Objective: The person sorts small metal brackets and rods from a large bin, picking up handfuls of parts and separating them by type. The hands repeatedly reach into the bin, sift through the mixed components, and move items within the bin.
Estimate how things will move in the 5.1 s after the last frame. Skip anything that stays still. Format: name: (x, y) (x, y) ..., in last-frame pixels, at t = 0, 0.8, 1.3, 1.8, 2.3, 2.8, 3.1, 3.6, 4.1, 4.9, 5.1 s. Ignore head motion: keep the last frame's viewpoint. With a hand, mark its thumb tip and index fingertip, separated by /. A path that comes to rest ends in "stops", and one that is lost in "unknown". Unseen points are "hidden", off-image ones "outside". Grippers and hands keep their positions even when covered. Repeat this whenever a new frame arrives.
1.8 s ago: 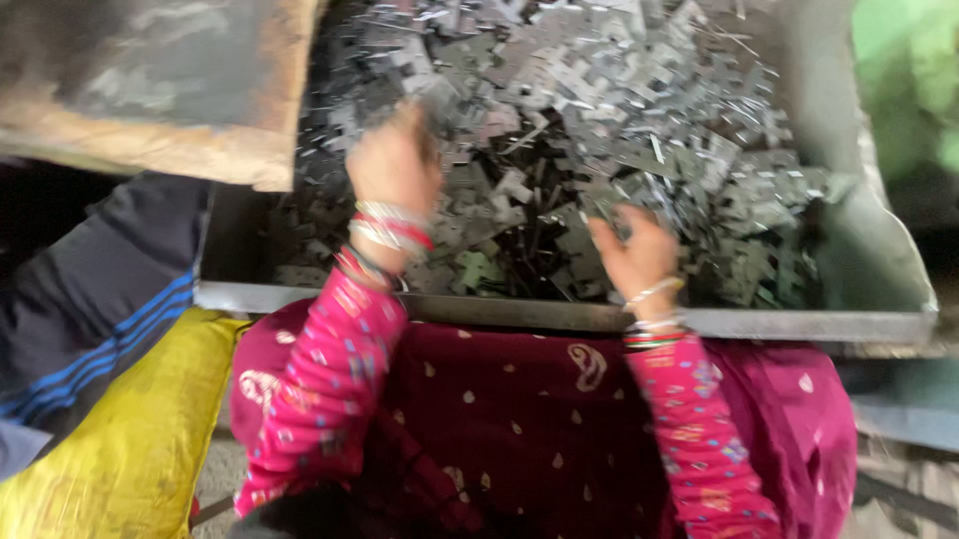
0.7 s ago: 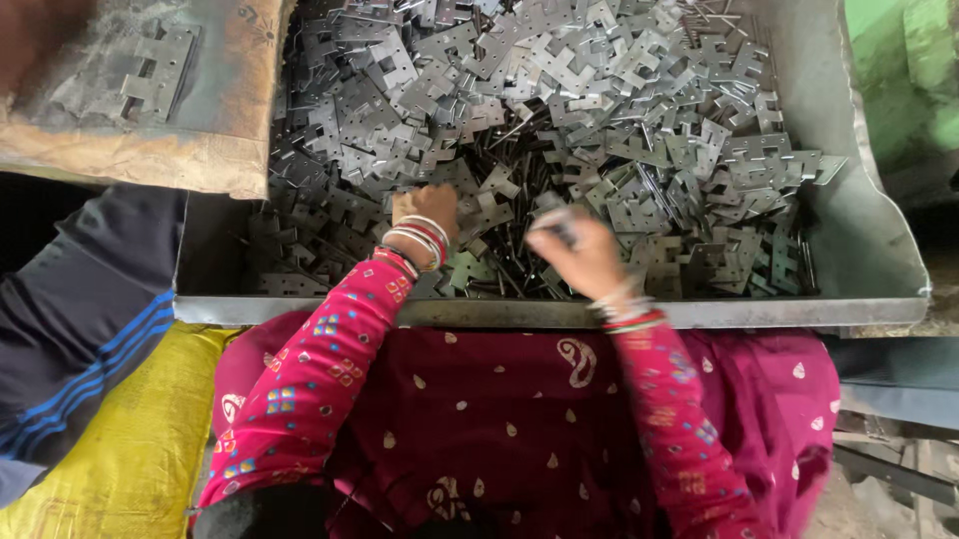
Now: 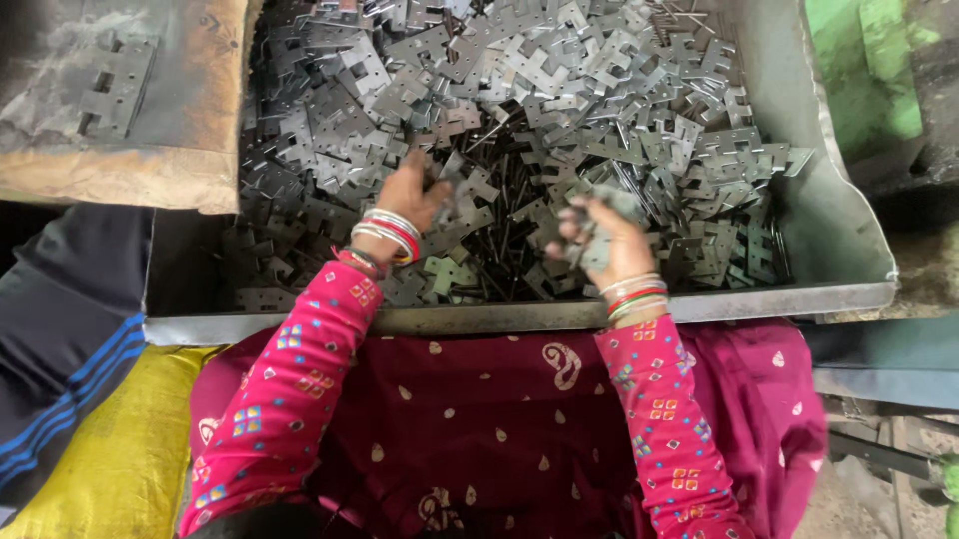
notched metal hinge plate: (602, 225) (301, 149) (51, 87) (51, 87) (51, 87) (51, 87) hidden hidden hidden hidden hidden
notched metal hinge plate: (445, 183) (237, 132) (51, 87) (51, 87) (51, 87) (51, 87) hidden hidden hidden hidden hidden
notched metal hinge plate: hidden hidden (615, 197) (609, 246) (543, 236) (540, 237) (492, 183) (175, 77) (31, 87) stops
notched metal hinge plate: hidden hidden hidden hidden (453, 157) (537, 237) (492, 183) (175, 77) (31, 87) stops
notched metal hinge plate: hidden hidden hidden hidden hidden hidden hidden (613, 207) (676, 230) (563, 184) (628, 203)
left hand: (450, 186)/(432, 171) (118, 57)/(111, 42) (294, 95)/(281, 91) (432, 224)/(431, 227) (415, 132)/(443, 144) (544, 248)/(533, 212) (474, 209)/(477, 178) (163, 96)/(133, 56) (457, 210)/(438, 194) (440, 146)/(452, 140) (447, 143)/(458, 140)
right hand: (601, 195)/(582, 201) (603, 240)/(616, 211) (631, 202)/(625, 194) (607, 227)/(604, 212) (527, 239)/(536, 232) (558, 211)/(541, 213) (563, 237)/(582, 225) (632, 197)/(639, 195) (721, 200)/(673, 188) (542, 196)/(547, 193) (628, 176)/(616, 177)

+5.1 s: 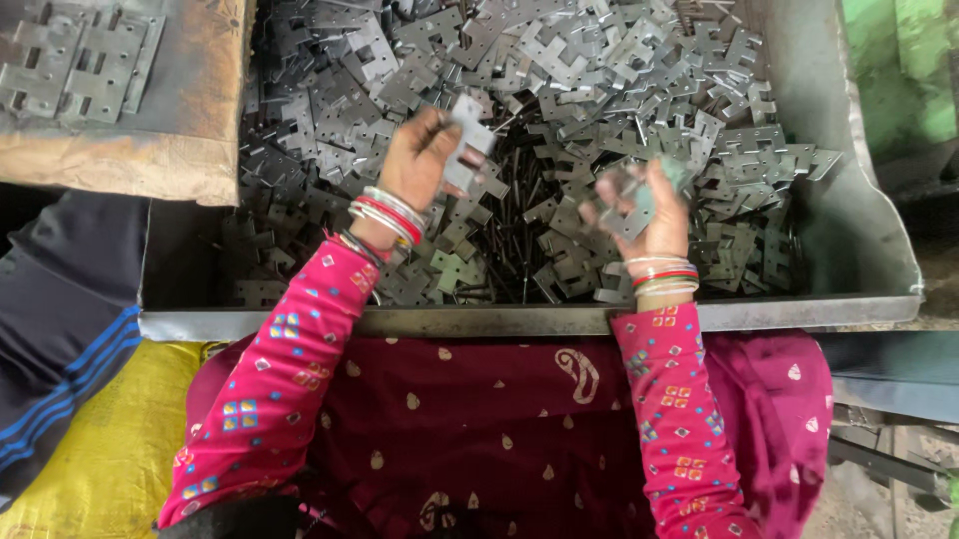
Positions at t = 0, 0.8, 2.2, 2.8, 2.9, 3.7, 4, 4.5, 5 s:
notched metal hinge plate: (644, 198) (484, 150) (6, 71) (6, 71) (6, 71) hidden hidden hidden hidden
notched metal hinge plate: (466, 144) (484, 150) (6, 71) (6, 71) (6, 71) hidden hidden hidden hidden
notched metal hinge plate: hidden hidden (619, 200) (637, 179) (645, 202) (607, 222) (606, 219) (517, 201) hidden
notched metal hinge plate: hidden hidden hidden hidden hidden hidden (502, 175) (514, 201) hidden
left hand: (458, 132)/(469, 128) (463, 185)/(472, 148) (480, 200)/(480, 188) (480, 192)/(464, 167) (480, 194)/(464, 164) (468, 204)/(471, 185) (495, 175)/(491, 169) (500, 195)/(505, 181) (352, 88)/(355, 72)
right hand: (644, 170)/(631, 170) (573, 232)/(578, 198) (604, 211)/(596, 186) (607, 172)/(604, 172) (645, 169)/(629, 174) (583, 214)/(575, 203) (586, 209)/(576, 194) (551, 229)/(569, 199) (591, 220)/(607, 204)

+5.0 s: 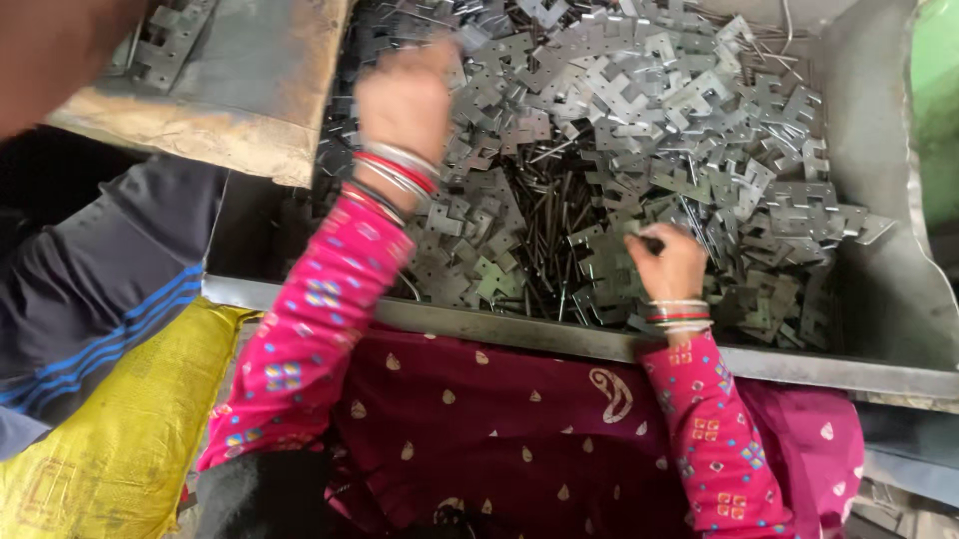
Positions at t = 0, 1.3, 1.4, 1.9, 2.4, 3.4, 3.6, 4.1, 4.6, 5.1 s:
notched metal hinge plate: (650, 244) (542, 264) (540, 261) (689, 228) (589, 228) (551, 164) (522, 133) hidden hidden hidden
notched metal hinge plate: hidden hidden hidden (503, 161) (584, 227) (551, 164) (522, 133) hidden hidden hidden
notched metal hinge plate: hidden hidden hidden hidden hidden (660, 222) (645, 216) (640, 221) (641, 216) (623, 231)
left hand: (423, 81)/(429, 66) (494, 215)/(480, 183) (507, 218)/(491, 179) (504, 128)/(509, 127) (583, 249)/(565, 203) (516, 195)/(530, 154) (510, 169)/(526, 143) (340, 50)/(342, 33) (384, 64)/(367, 56) (520, 229)/(508, 214)
right hand: (629, 238)/(647, 225) (537, 287)/(558, 273) (541, 279)/(551, 265) (667, 220)/(652, 220) (624, 211)/(579, 209) (618, 244)/(629, 231) (648, 235)/(648, 217) (648, 233)/(644, 221) (660, 221)/(658, 207) (603, 231)/(612, 222)

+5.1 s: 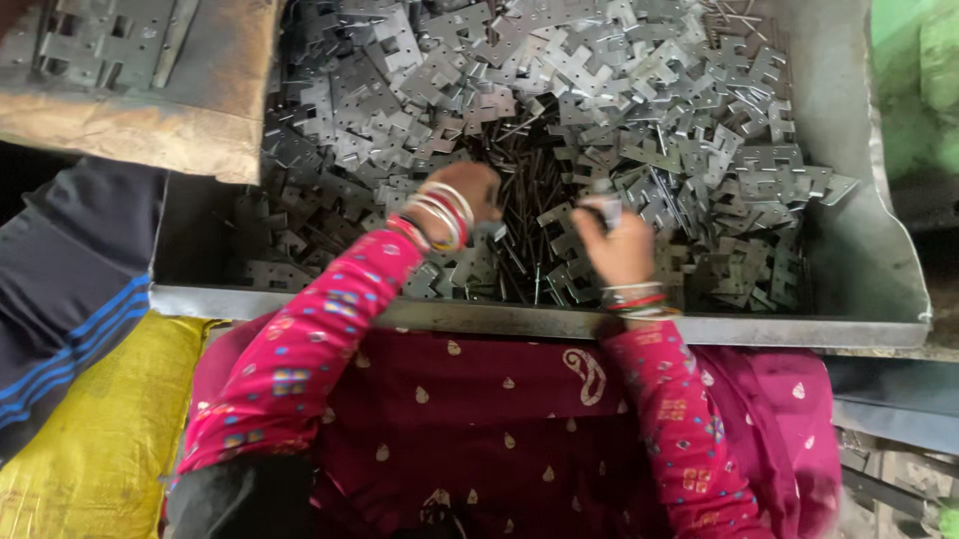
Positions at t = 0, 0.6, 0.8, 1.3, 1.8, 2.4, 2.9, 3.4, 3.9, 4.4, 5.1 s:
notched metal hinge plate: (601, 211) (673, 183) (648, 223) (608, 225) (518, 122) hidden hidden hidden hidden hidden hidden
notched metal hinge plate: hidden (512, 112) (498, 137) (528, 128) (518, 122) hidden hidden hidden hidden hidden hidden
notched metal hinge plate: hidden hidden hidden hidden hidden (566, 221) (566, 219) (552, 227) (622, 223) (545, 181) hidden
notched metal hinge plate: hidden hidden hidden hidden hidden hidden hidden (502, 146) (508, 123) (542, 179) hidden
left hand: (497, 215)/(484, 199) (501, 133)/(486, 77) (505, 134)/(503, 118) (505, 117)/(507, 116) (489, 150)/(494, 127) (300, 37)/(290, 33) (448, 204)/(446, 189) (487, 148)/(490, 124) (482, 90)/(504, 112) (521, 201)/(519, 180) (246, 23)/(241, 28)
right hand: (581, 212)/(589, 203) (633, 182)/(634, 181) (649, 191)/(639, 192) (593, 214)/(575, 209) (562, 212)/(575, 189) (566, 251)/(589, 214) (563, 244)/(589, 211) (539, 243)/(543, 236) (626, 194)/(613, 193) (561, 224)/(547, 215) (571, 258)/(579, 243)

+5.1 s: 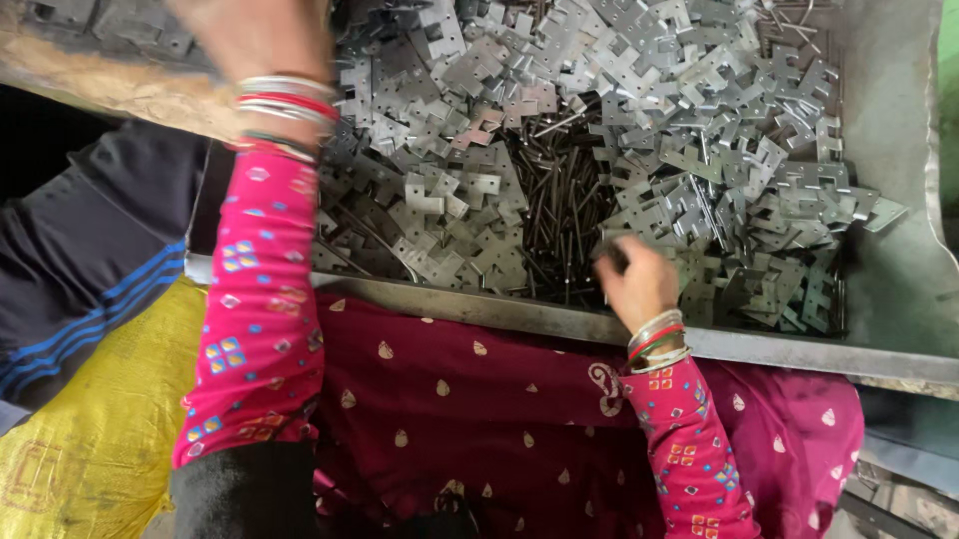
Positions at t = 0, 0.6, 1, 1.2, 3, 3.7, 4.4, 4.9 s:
notched metal hinge plate: (611, 249) (698, 253) (565, 249) (589, 233) hidden hidden hidden hidden
notched metal hinge plate: hidden hidden hidden hidden (603, 227) (544, 223) (640, 251) hidden
left hand: outside (456, 184)/(452, 175) (525, 172)/(499, 162) (521, 125)/(514, 50) (397, 14)/(385, 20) (465, 176)/(453, 141) (558, 149)/(559, 134) (444, 94)/(444, 72)
right hand: (597, 257)/(606, 244) (752, 221)/(703, 203) (566, 258)/(572, 247) (573, 248)/(585, 250) (599, 241)/(623, 222) (544, 246)/(559, 232) (661, 216)/(642, 208) (581, 242)/(609, 222)

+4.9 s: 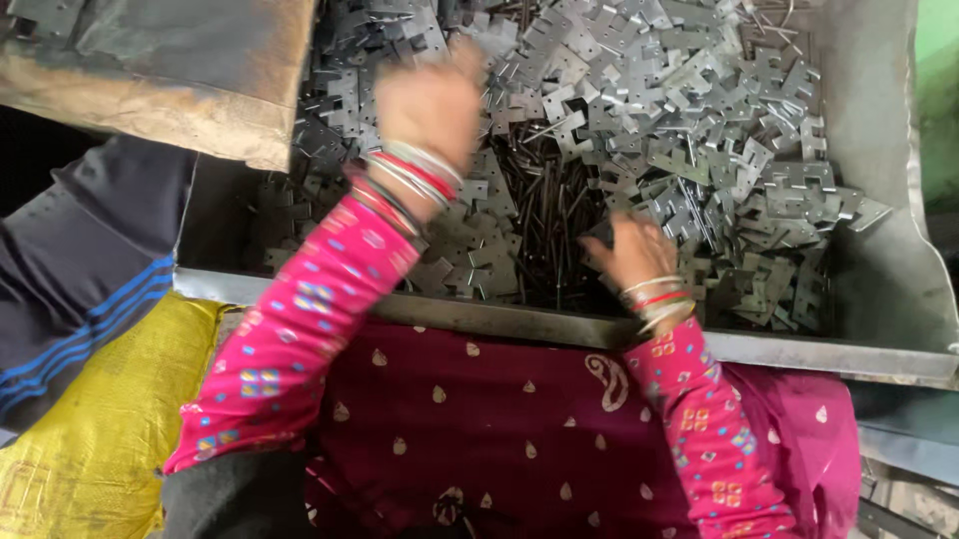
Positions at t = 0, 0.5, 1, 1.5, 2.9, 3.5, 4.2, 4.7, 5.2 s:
notched metal hinge plate: (599, 232) (602, 224) (671, 223) (517, 231) hidden (180, 6) (180, 6) (180, 6) hidden
notched metal hinge plate: hidden hidden hidden (502, 117) hidden (180, 6) (180, 6) (180, 6) hidden
notched metal hinge plate: hidden hidden hidden hidden hidden (695, 183) (664, 145) (582, 188) hidden
notched metal hinge plate: hidden hidden hidden hidden hidden hidden (517, 79) (579, 188) hidden
left hand: (443, 95)/(442, 72) (317, 1)/(310, 18) (478, 175)/(483, 164) (477, 94)/(467, 76) outside (504, 196)/(511, 183) (486, 99)/(504, 56) (570, 217)/(566, 169) (367, 42)/(359, 22)
right hand: (579, 240)/(607, 220) (589, 238)/(621, 202) (663, 194)/(639, 202) (522, 258)/(530, 236) (616, 202)/(642, 189) (715, 170)/(692, 155) (637, 149)/(643, 143) (602, 171)/(574, 169) (608, 188)/(620, 168)

